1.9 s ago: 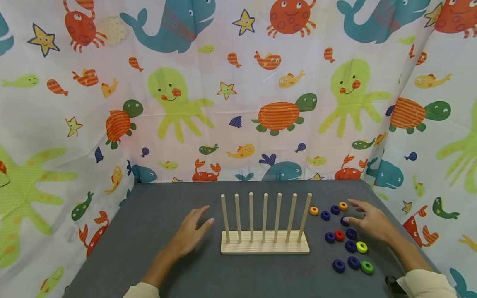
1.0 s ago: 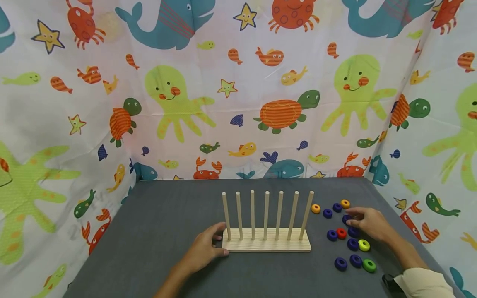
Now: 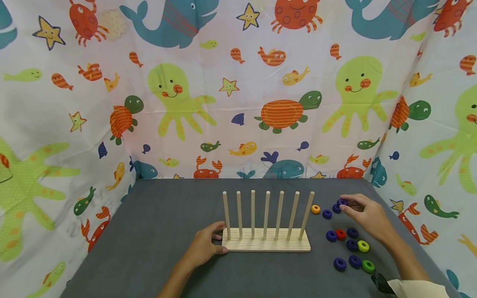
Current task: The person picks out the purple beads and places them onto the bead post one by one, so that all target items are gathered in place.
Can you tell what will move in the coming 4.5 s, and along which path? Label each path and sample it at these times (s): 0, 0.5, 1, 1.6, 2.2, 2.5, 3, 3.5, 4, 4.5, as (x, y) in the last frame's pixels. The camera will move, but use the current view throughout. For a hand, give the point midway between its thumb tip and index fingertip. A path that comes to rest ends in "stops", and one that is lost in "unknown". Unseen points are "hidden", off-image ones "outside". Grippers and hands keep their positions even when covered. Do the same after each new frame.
purple ring bead: (342, 203) (334, 196) (326, 192) (312, 185) (292, 182) (280, 185) (260, 190) (245, 193) (234, 192) (229, 192)
right hand: (339, 201) (333, 194) (325, 191) (312, 186) (294, 184) (281, 186) (261, 191) (247, 193) (236, 192) (230, 190)

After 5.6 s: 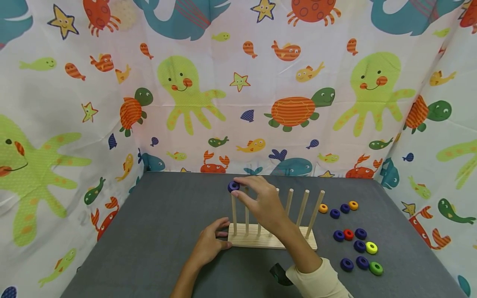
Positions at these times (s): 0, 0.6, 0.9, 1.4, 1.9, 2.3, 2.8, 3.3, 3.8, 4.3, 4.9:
purple ring bead: (233, 187) (236, 232) stops
right hand: (236, 186) (243, 184) (257, 184) (289, 189) (318, 193) (335, 197) (349, 200) (357, 205) (362, 212) (361, 219) (361, 226)

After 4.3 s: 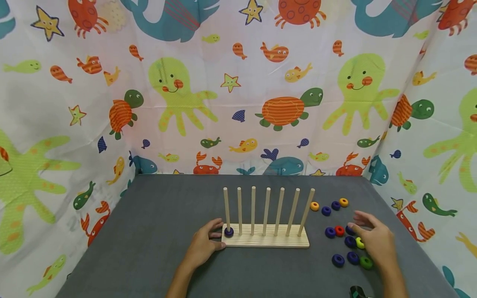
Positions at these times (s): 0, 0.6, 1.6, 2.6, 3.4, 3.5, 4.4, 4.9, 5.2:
purple ring bead: (350, 229) (351, 230) (354, 222) (346, 211) (337, 200) (337, 197) (327, 185) (311, 182) (300, 179)
right hand: (351, 216) (351, 223) (355, 219) (344, 208) (336, 198) (336, 195) (328, 184) (313, 181) (301, 180)

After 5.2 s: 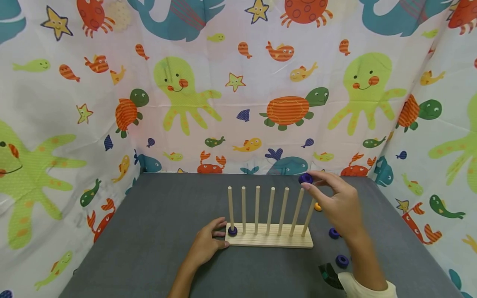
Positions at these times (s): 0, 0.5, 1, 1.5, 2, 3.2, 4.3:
purple ring bead: (306, 179) (283, 179) (261, 185) (249, 186) (238, 187) (231, 208) (232, 227)
right hand: (306, 180) (285, 180) (263, 187) (251, 186) (241, 187) (234, 186) (279, 187)

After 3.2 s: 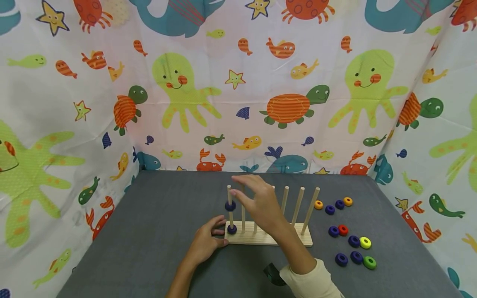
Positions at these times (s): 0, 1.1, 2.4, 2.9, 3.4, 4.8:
purple ring bead: (230, 206) (231, 225) stops
right hand: (234, 184) (280, 186) (343, 201) (348, 209) (351, 215) (352, 235)

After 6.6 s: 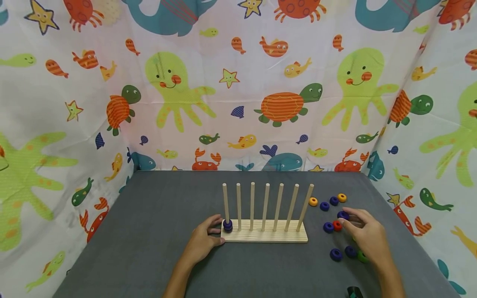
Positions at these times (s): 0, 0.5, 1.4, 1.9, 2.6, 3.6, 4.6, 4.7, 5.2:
purple ring bead: (343, 216) (339, 209) (330, 189) (321, 181) (297, 180) (266, 183) (235, 183) (232, 183) (226, 185)
right hand: (339, 211) (335, 204) (328, 188) (319, 182) (297, 182) (267, 184) (237, 184) (235, 184) (228, 185)

